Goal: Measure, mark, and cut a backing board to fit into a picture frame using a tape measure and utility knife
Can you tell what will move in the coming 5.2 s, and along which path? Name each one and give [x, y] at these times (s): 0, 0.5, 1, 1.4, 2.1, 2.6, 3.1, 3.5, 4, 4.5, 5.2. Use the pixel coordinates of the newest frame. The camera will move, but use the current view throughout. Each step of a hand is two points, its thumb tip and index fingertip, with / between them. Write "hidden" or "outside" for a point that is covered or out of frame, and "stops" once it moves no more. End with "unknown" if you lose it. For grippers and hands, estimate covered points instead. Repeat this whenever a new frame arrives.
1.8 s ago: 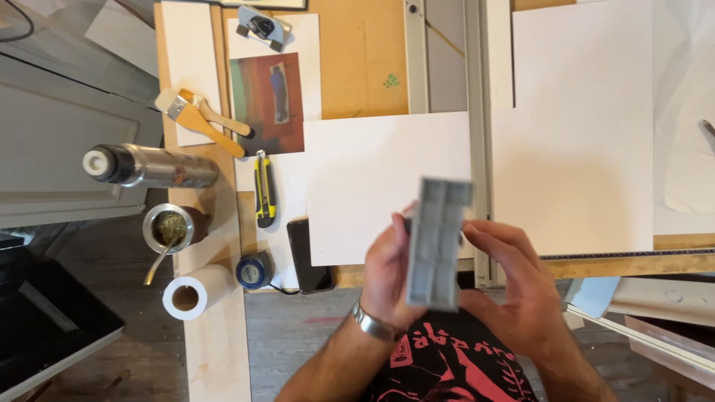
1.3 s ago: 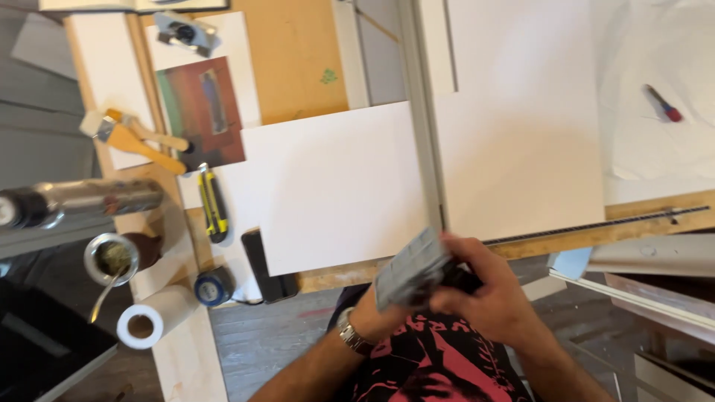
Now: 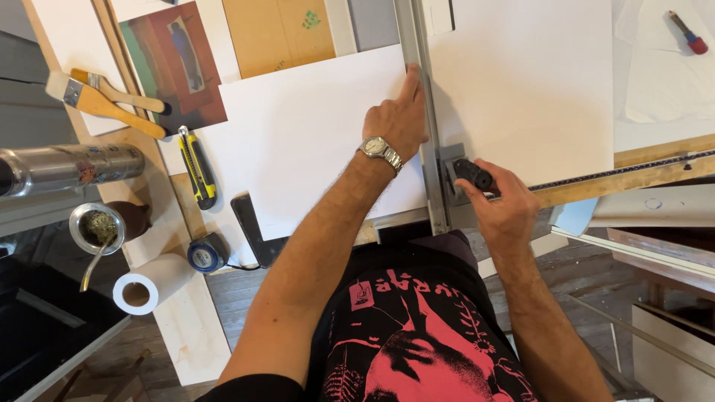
grey mat cutter head with black handle: [464, 173] [464, 173] [459, 174] [455, 153] [434, 14] [434, 18] [434, 24] [435, 30] [445, 82] [457, 175] [469, 229]
left hand: [427, 142]/[415, 84] [426, 140]/[416, 84] [425, 141]/[415, 84] [427, 150]/[416, 78] [424, 161]/[410, 79] [425, 160]/[409, 78] [425, 159]/[409, 78] [426, 159]/[410, 77] [426, 158]/[413, 78] [431, 158]/[413, 77] [432, 160]/[413, 81]
right hand: [458, 181]/[480, 162] [457, 181]/[481, 163] [452, 185]/[475, 166] [447, 159]/[461, 141] [423, 21]/outside [422, 23]/[440, 3] [423, 29]/[442, 15] [424, 31]/[444, 19] [433, 89]/[449, 72] [452, 182]/[464, 166] [460, 239]/[472, 221]

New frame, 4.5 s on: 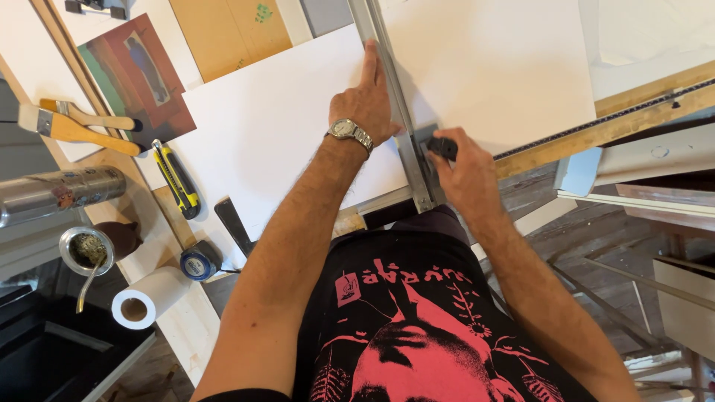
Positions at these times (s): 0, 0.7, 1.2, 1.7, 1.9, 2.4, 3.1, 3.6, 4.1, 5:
grey mat cutter head with black handle: [433, 148] [453, 201] [652, 121] outside stops
large white board with notched edge: [492, 61] [492, 61] [492, 61] [492, 61] [492, 61] outside outside outside outside outside
left hand: [405, 136]/[374, 55] [406, 138]/[375, 59] [360, 216]/[350, 204] [322, 234]/[324, 234] [328, 231]/[327, 231] [421, 189]/[407, 184] [414, 198]/[416, 205] [409, 205]/[414, 209] [399, 222]/[401, 225] [280, 232]/[260, 231]
right hand: [429, 157]/[438, 138] [445, 213]/[454, 194] [649, 120]/[684, 104] outside [682, 56]/[686, 41] [596, 75]/[595, 81] outside outside outside [462, 182]/[455, 171]

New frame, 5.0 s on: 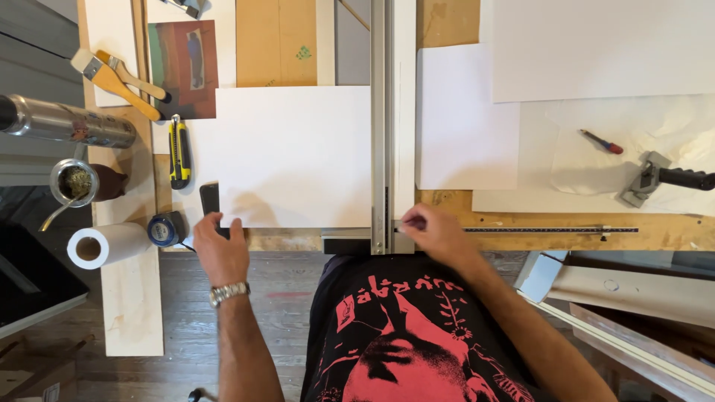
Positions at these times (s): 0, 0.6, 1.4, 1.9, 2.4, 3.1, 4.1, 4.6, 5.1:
smaller rectangular white backing board: [296, 157] [293, 156] [99, 89] [463, 95] [475, 128] [453, 128] [451, 138] stops
left hand: [239, 224]/[221, 217] [214, 183]/[211, 184] [4, 174]/outside [190, 47]/[176, 13] [373, 221]/[367, 219] stops
right hand: [405, 235]/[403, 224] [362, 219]/[390, 199] [362, 200]/[388, 167] [555, 166]/[570, 152] [526, 162]/[556, 136] [502, 159]/[530, 126] [498, 164]/[522, 134] stops

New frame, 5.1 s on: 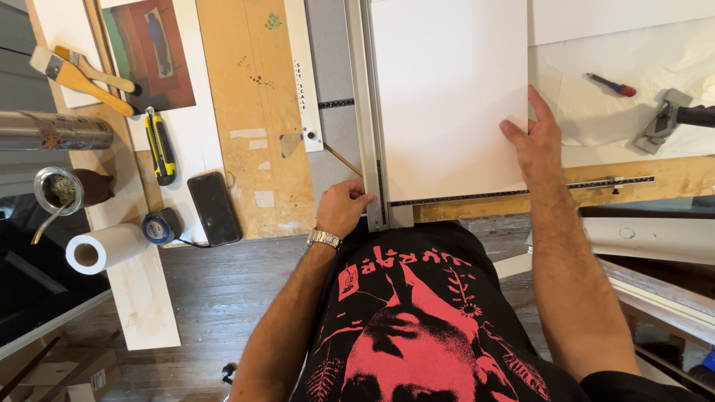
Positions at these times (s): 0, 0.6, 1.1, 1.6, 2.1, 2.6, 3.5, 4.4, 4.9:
right hand: [504, 123]/[531, 87] [502, 124]/[532, 87] [516, 167]/[526, 148] [516, 192]/[523, 174] [516, 192]/[523, 173] [517, 192]/[523, 175] [516, 191]/[524, 160] [516, 190]/[520, 154] [516, 190]/[518, 154]

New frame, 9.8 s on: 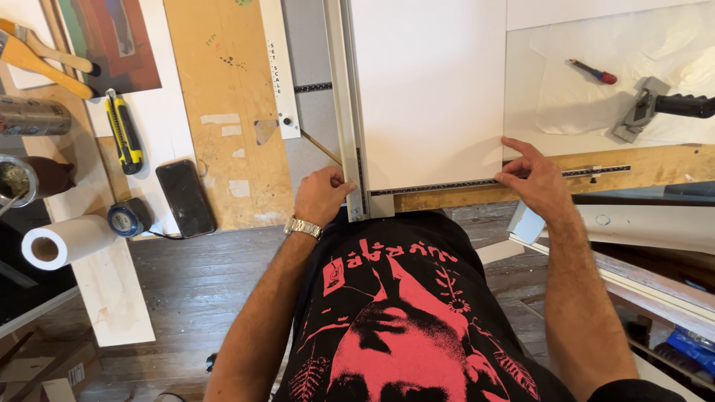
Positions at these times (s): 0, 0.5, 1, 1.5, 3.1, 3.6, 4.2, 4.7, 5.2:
grey mat cutter head with black handle: [655, 107] [655, 107] [542, 110] [369, 169] hidden hidden [362, 39] [377, 205] [548, 169]
left hand: [352, 185]/[345, 183] [351, 184]/[341, 186] [352, 158]/[337, 114] [352, 129]/[337, 68] [330, 111]/[338, 70] [328, 115]/[337, 70] [325, 107]/[340, 63] [351, 126]/[341, 60] [343, 165]/[331, 137]
right hand: [497, 179]/[502, 142] [661, 108]/[695, 127] [542, 107]/[555, 93] [364, 175]/[375, 156] unknown

